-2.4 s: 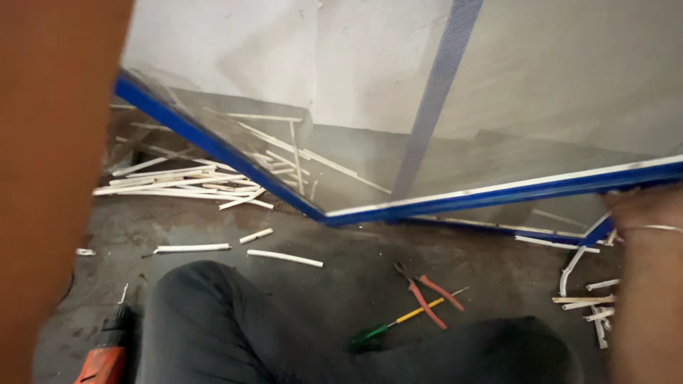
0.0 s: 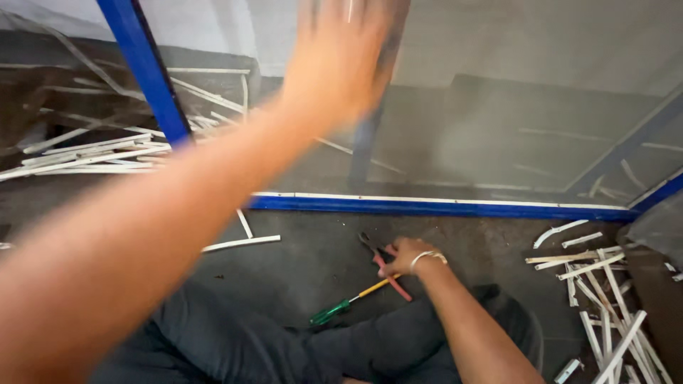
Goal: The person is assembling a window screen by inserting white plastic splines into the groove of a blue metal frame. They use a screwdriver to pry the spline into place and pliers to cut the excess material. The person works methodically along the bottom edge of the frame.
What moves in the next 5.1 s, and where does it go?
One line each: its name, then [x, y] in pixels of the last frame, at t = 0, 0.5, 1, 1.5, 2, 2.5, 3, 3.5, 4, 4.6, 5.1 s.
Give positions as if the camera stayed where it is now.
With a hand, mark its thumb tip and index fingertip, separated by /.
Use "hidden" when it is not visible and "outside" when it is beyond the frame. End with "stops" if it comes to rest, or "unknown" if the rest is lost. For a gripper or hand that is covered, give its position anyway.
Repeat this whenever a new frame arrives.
blue metal screen frame with mesh: [427, 96] [384, 86] [384, 86] [384, 86] [384, 86] [384, 86] [384, 86] [384, 86] [384, 86] [384, 83] [382, 79]
green-handled screwdriver with yellow shaft: [360, 295] [355, 284] [138, 163] [127, 141] [132, 142] [191, 122] [217, 123] [210, 147] [168, 131] [220, 229] [299, 261]
red-handled pliers: [382, 261] [390, 218] [354, 229] [341, 236] [345, 237] [319, 165] [143, 73] [344, 248] [287, 246] stops
left hand: [375, 117]/[368, 93] [327, 292]/[323, 282] [131, 114]/[131, 133] [141, 117]/[141, 143] [165, 121]/[162, 148] [248, 100]/[241, 119] [265, 116]/[253, 132] [260, 143]/[245, 157] [194, 138]/[170, 109] [202, 121]/[206, 121] [200, 119]/[203, 116]
right hand: [382, 271]/[397, 244] [395, 233]/[405, 222] [369, 240]/[370, 229] [364, 255]/[364, 243] [364, 253]/[366, 241] [359, 178]/[366, 171] [251, 94]/[246, 70] [344, 252]/[356, 230] [193, 110]/[201, 98] [254, 283]/[242, 272] [343, 318]/[311, 288]

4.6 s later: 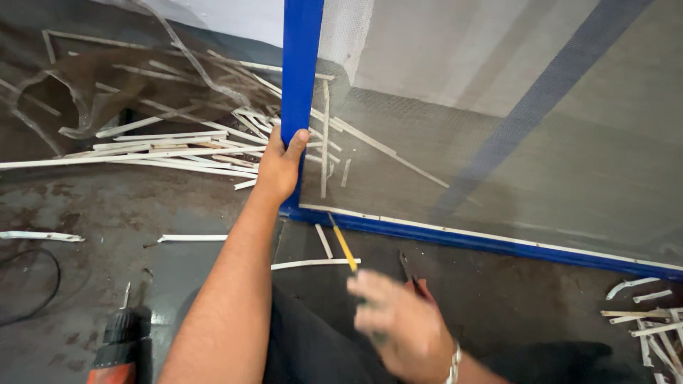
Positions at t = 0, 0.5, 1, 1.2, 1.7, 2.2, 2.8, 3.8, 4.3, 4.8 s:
green-handled screwdriver with yellow shaft: [354, 269] [372, 287] [392, 276] [399, 269] [406, 245] [366, 198] [384, 279] [396, 254] [374, 266] [360, 200]
right hand: [373, 327]/[370, 317] [412, 353]/[380, 317] [422, 310]/[408, 282] [436, 304]/[421, 277] [450, 276]/[428, 249] [387, 207]/[387, 196] [400, 312]/[400, 289] [419, 281]/[415, 263] [382, 288]/[390, 252] [372, 159]/[370, 156]

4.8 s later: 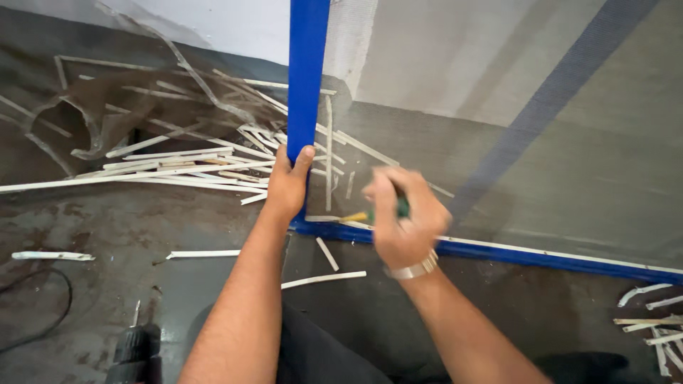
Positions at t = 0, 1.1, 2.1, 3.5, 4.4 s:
blue metal screen frame with mesh: [496, 123] [480, 131] [483, 127] [491, 131] [512, 130]
green-handled screwdriver with yellow shaft: [368, 214] [401, 237] [390, 246] [377, 249] [391, 296]
right hand: [378, 175]/[377, 171] [447, 256]/[435, 238] [413, 263]/[410, 250] [393, 272]/[388, 255] [406, 330]/[409, 315]

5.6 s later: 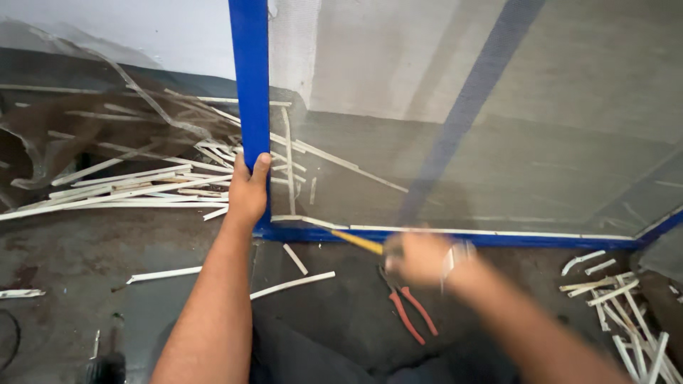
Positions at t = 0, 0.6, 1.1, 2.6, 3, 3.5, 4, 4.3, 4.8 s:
blue metal screen frame with mesh: [464, 117] [451, 130] [454, 120] [454, 135] stops
green-handled screwdriver with yellow shaft: [374, 247] [364, 289] [378, 209] [403, 289] [385, 286] [369, 280] [338, 222] [317, 219] [322, 215]
red-handled pliers: [404, 302] [404, 302] [404, 302] [404, 302] [404, 302] [404, 302] [389, 298] [413, 264] [405, 257]
short white plastic spline: [303, 219] [303, 219] [303, 219] [321, 224] [318, 226] [328, 323] stops
left hand: [267, 155]/[262, 156] [264, 156]/[260, 156] [265, 157]/[260, 158] [302, 223]/[283, 223] [293, 224]/[292, 220] [358, 291]/[354, 258] [364, 224]/[351, 228] [341, 210]/[321, 227] [343, 206]/[327, 210]
right hand: [391, 266]/[388, 256] [378, 322]/[373, 292] [397, 214]/[391, 210] [438, 305]/[432, 294] [418, 301]/[412, 294] [397, 287]/[391, 266] [387, 313]/[395, 288] [410, 270]/[413, 255] [404, 265]/[407, 249]

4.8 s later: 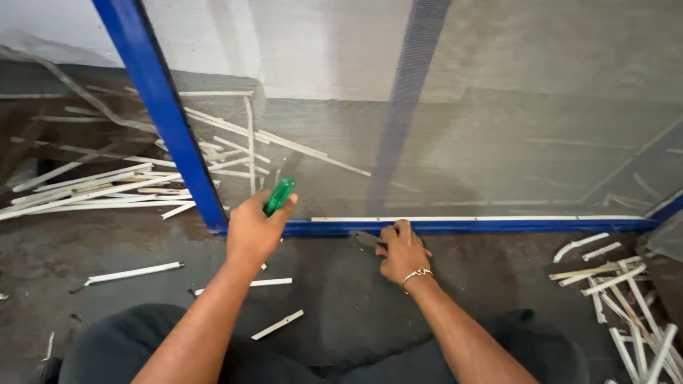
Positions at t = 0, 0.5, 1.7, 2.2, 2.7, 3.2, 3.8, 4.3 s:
blue metal screen frame with mesh: [416, 112] [395, 114] [348, 115] stops
green-handled screwdriver with yellow shaft: [272, 208] [263, 207] [266, 165] [287, 166] [280, 164] [315, 164] [320, 164] [315, 165]
red-handled pliers: [381, 246] [347, 250] [394, 255] [403, 257] [405, 259] [492, 91] [341, 128] [325, 144]
left hand: [293, 197]/[281, 202] [291, 189]/[271, 212] [291, 143]/[285, 164] [308, 149]/[300, 153] [303, 146]/[292, 163] [341, 159]/[337, 165] [347, 159]/[341, 169] [338, 156]/[343, 158]
right hand: [381, 255]/[384, 238] [350, 259]/[347, 235] [399, 270]/[395, 241] [405, 274]/[403, 243] [408, 274]/[408, 244] [441, 130]/[447, 101] [351, 129]/[359, 96] [358, 159]/[355, 129]

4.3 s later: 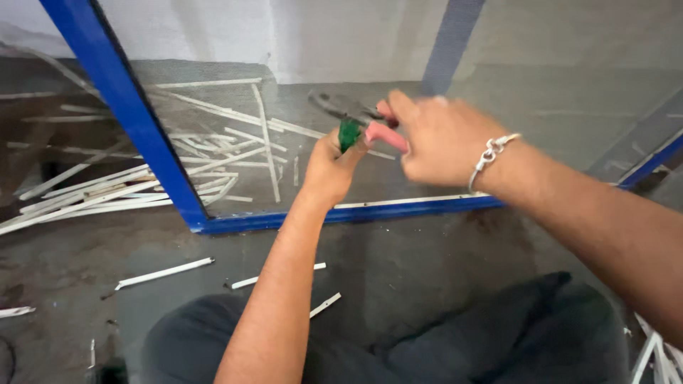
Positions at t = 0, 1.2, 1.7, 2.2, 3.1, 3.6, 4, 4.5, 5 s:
blue metal screen frame with mesh: [395, 85] [404, 102] [411, 98] [409, 99] [408, 105] [405, 101] stops
green-handled screwdriver with yellow shaft: [346, 147] [339, 198] [360, 277] [394, 268] [373, 247] [385, 242] [348, 256] [377, 244] [386, 241]
red-handled pliers: [379, 123] [423, 271] stops
white plastic spline: [350, 206] [350, 206] [350, 206] [333, 203] [358, 177] [393, 177] [399, 194] [343, 195] [409, 196]
left hand: [370, 136]/[373, 138] [299, 215]/[274, 200] [298, 214]/[274, 199] [307, 203]/[286, 207] [327, 156]/[329, 164] [397, 204]/[384, 178] [400, 216]/[390, 198] [316, 198]/[326, 212] [388, 213]/[386, 200]
right hand: [400, 137]/[395, 106] [339, 193]/[331, 185] [383, 363]/[363, 344] [444, 314]/[422, 278] [422, 243]/[409, 234] [417, 239]/[403, 229] [416, 239]/[403, 226] [419, 245]/[408, 235] [412, 235]/[405, 231]

